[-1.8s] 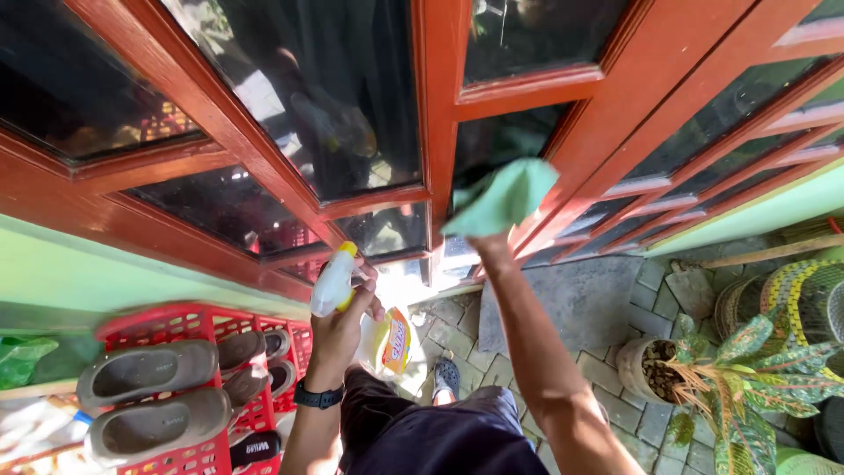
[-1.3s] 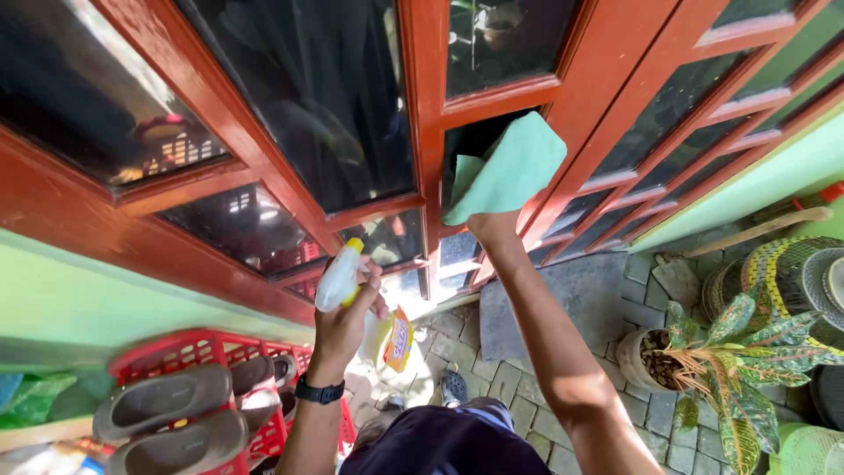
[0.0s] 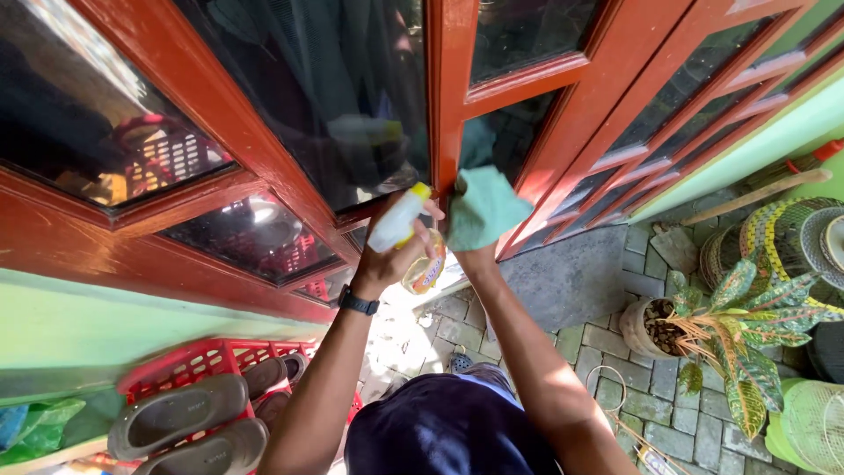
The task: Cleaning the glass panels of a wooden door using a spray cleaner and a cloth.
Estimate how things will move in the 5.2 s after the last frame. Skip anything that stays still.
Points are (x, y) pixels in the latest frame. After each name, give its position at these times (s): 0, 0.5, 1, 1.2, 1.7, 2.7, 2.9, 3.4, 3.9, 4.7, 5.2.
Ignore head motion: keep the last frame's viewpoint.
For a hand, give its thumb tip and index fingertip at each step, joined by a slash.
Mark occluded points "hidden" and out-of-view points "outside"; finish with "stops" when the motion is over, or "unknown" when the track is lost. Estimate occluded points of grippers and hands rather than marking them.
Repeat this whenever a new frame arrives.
spray bottle with white head and yellow nozzle: (400, 224) (409, 231) (405, 229) (398, 238) (378, 261) (394, 268) (394, 273) (387, 263) (401, 250) (387, 252) (374, 256)
mint green cleaning cloth: (485, 207) (495, 188) (560, 159) (531, 195) (474, 225) (493, 220) (511, 173) (500, 225) (528, 154) (468, 222) (495, 162)
left hand: (421, 232)/(426, 207) (428, 242)/(433, 217) (422, 239)/(427, 216) (419, 245)/(422, 215) (407, 261)/(405, 236) (422, 272)/(422, 250) (422, 280)/(421, 253) (416, 269)/(415, 246) (432, 256)/(432, 233) (415, 255)/(409, 223) (403, 255)/(396, 228)
right hand: (448, 196)/(458, 188) (460, 163)/(464, 156) (545, 127)/(546, 142) (508, 159)/(515, 168) (456, 218)/(462, 205) (461, 219)/(467, 204) (465, 221)/(467, 208) (477, 211)/(484, 193) (494, 175)/(492, 159) (441, 218)/(448, 206) (434, 229)/(436, 226)

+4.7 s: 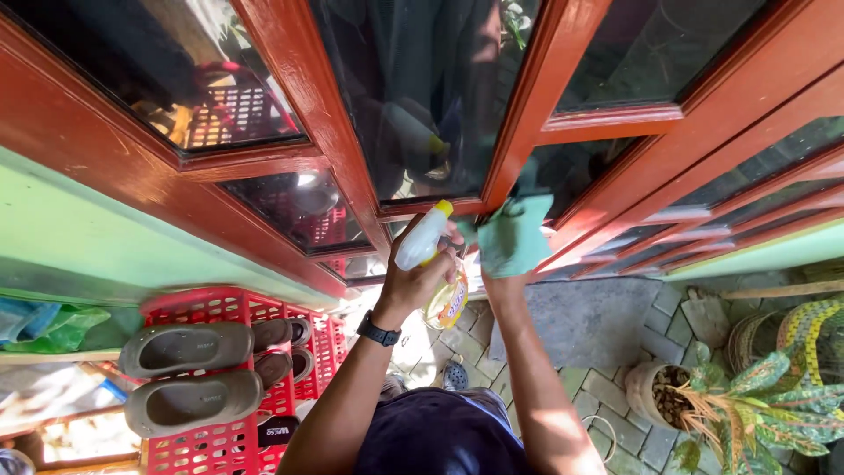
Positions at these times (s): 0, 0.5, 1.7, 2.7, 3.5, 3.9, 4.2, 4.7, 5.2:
spray bottle with white head and yellow nozzle: (423, 240) (410, 241) (385, 266) (249, 293) (227, 305) (281, 295) (283, 288) (222, 259) (110, 285)
mint green cleaning cloth: (513, 235) (558, 182) (535, 231) (417, 316) (341, 346) (351, 353) (349, 352) (315, 311) (228, 220)
left hand: (449, 251)/(453, 219) (438, 249)/(439, 220) (420, 270)/(419, 248) (279, 286)/(273, 262) (240, 296)/(228, 286) (292, 291)/(282, 288) (294, 283)/(281, 269) (235, 253)/(220, 243) (134, 285)/(126, 259)
right hand: (486, 223)/(497, 213) (474, 231)/(477, 229) (501, 216)/(513, 205) (461, 327)/(431, 283) (371, 335)/(361, 304) (378, 344)/(373, 309) (380, 335)/(366, 306) (345, 320)/(337, 268) (192, 231)/(199, 215)

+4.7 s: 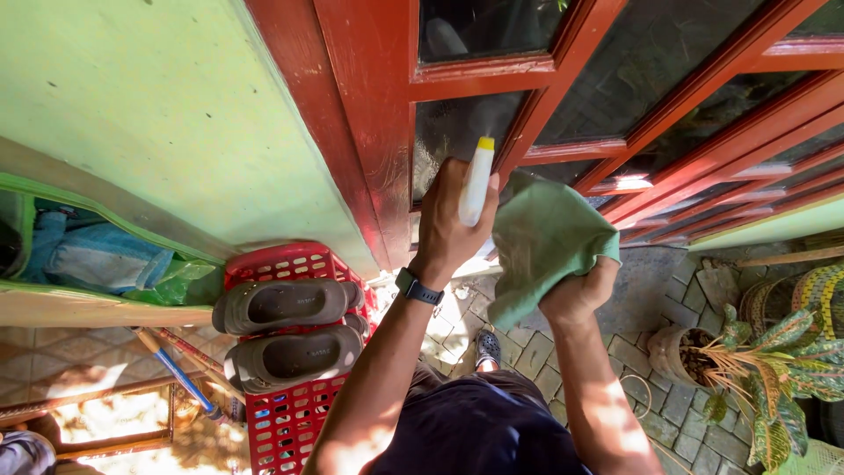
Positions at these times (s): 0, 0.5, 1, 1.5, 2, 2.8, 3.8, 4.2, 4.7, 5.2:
spray bottle with white head and yellow nozzle: (476, 187) (355, 212) (312, 184) (331, 169) (323, 164) (324, 164) (321, 166) (320, 163) (320, 157) (323, 165)
mint green cleaning cloth: (547, 243) (479, 149) (445, 149) (515, 158) (500, 149) (429, 151) (428, 160) (446, 202) (452, 181) (509, 117)
left hand: (494, 180)/(475, 171) (379, 213)/(374, 185) (339, 183)/(343, 160) (362, 170)/(369, 152) (353, 169)/(362, 151) stops
right hand: (608, 245)/(565, 203) (436, 160)/(442, 143) (412, 183)/(424, 139) (477, 186)/(493, 148) (465, 170)/(468, 132) (403, 162)/(398, 134) (397, 166)/(415, 133) (406, 196)/(411, 185) (413, 198)/(421, 172) (429, 147)/(435, 121)

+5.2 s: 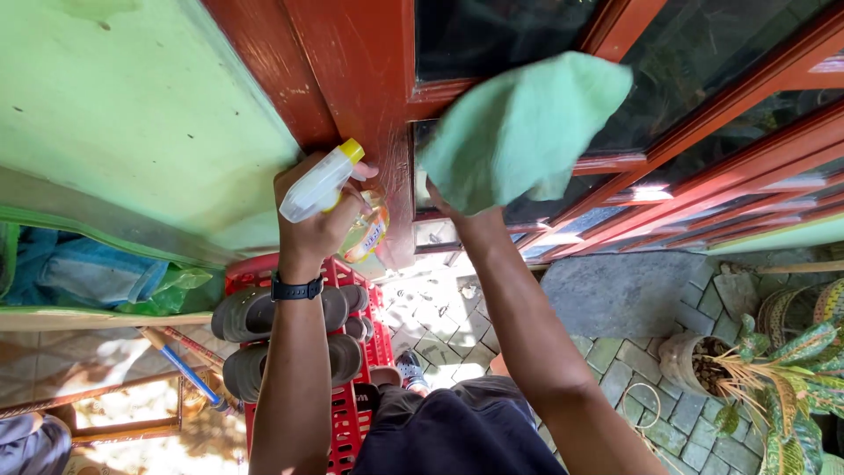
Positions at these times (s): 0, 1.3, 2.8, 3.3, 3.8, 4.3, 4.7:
spray bottle with white head and yellow nozzle: (320, 186) (318, 183) (318, 190) (327, 189) (332, 186) (339, 182) (329, 185)
mint green cleaning cloth: (522, 131) (413, 187) (502, 131) (463, 225) (482, 188) (464, 207) (439, 206)
left hand: (349, 189)/(363, 169) (348, 187)/(356, 169) (348, 195)/(355, 175) (352, 190)/(363, 174) (356, 185)/(365, 175) (367, 176)/(374, 169) (352, 196)/(362, 175)
right hand: (437, 160)/(444, 133) (369, 200)/(375, 173) (442, 158)/(443, 130) (433, 237)/(434, 220) (434, 209)/(440, 184) (428, 200)/(438, 192) (465, 187)/(454, 193)

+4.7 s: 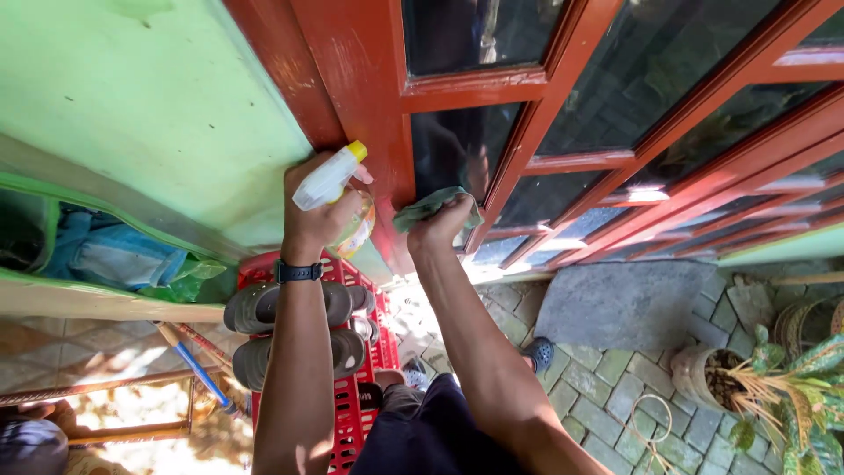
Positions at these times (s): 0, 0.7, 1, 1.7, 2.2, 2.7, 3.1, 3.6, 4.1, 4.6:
spray bottle with white head and yellow nozzle: (328, 181) (313, 184) (311, 184) (314, 184) (310, 184) (312, 185) (313, 180) (309, 176) (449, 230) (478, 229)
mint green cleaning cloth: (437, 207) (449, 170) (447, 228) (462, 213) (486, 121) (463, 236) (454, 153) (427, 187) (540, 160) (475, 149)
left hand: (350, 191)/(360, 171) (336, 192)/(348, 178) (333, 193)/(348, 179) (335, 190)/(349, 177) (331, 191)/(346, 178) (335, 195)/(347, 179) (338, 191)/(346, 173) (333, 189)/(342, 176) (458, 226)/(461, 210) (483, 232)/(486, 186)
right hand: (461, 189)/(450, 195) (396, 186)/(404, 154) (433, 254)/(431, 232) (431, 228)/(440, 200) (443, 160)/(457, 132) (439, 235)/(436, 225) (403, 169)/(405, 139) (398, 194)/(393, 171) (511, 151)/(516, 139) (464, 183)/(453, 151)

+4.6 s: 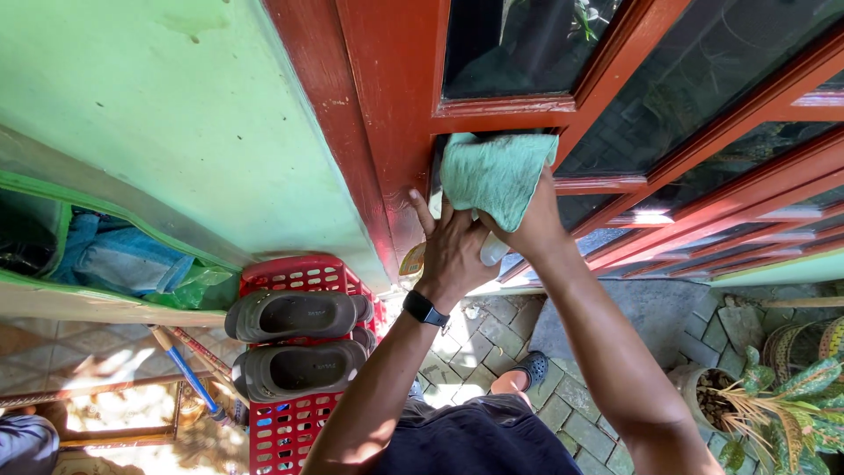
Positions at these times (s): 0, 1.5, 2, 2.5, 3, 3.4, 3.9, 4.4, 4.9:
spray bottle with white head and yellow nozzle: (492, 249) (394, 284) (442, 262) (463, 254) (389, 203) (383, 200) (372, 206) (342, 218) (305, 228)
mint green cleaning cloth: (497, 173) (450, 206) (531, 187) (522, 236) (500, 159) (479, 252) (483, 166) (471, 207) (453, 241)
left hand: (496, 252)/(503, 207) (402, 299)/(415, 280) (449, 266)/(468, 247) (463, 254)/(471, 239) (410, 207)/(424, 185) (403, 204)/(426, 177) (392, 210)/(409, 182) (369, 217)/(379, 194) (347, 223)/(326, 193)
right hand: (483, 205)/(475, 174) (440, 198)/(432, 187) (521, 183)/(531, 159) (501, 230)/(505, 219) (454, 173)/(467, 157) (453, 259)/(454, 242) (433, 197)/(446, 174) (437, 225)/(438, 202) (425, 248)/(431, 226)

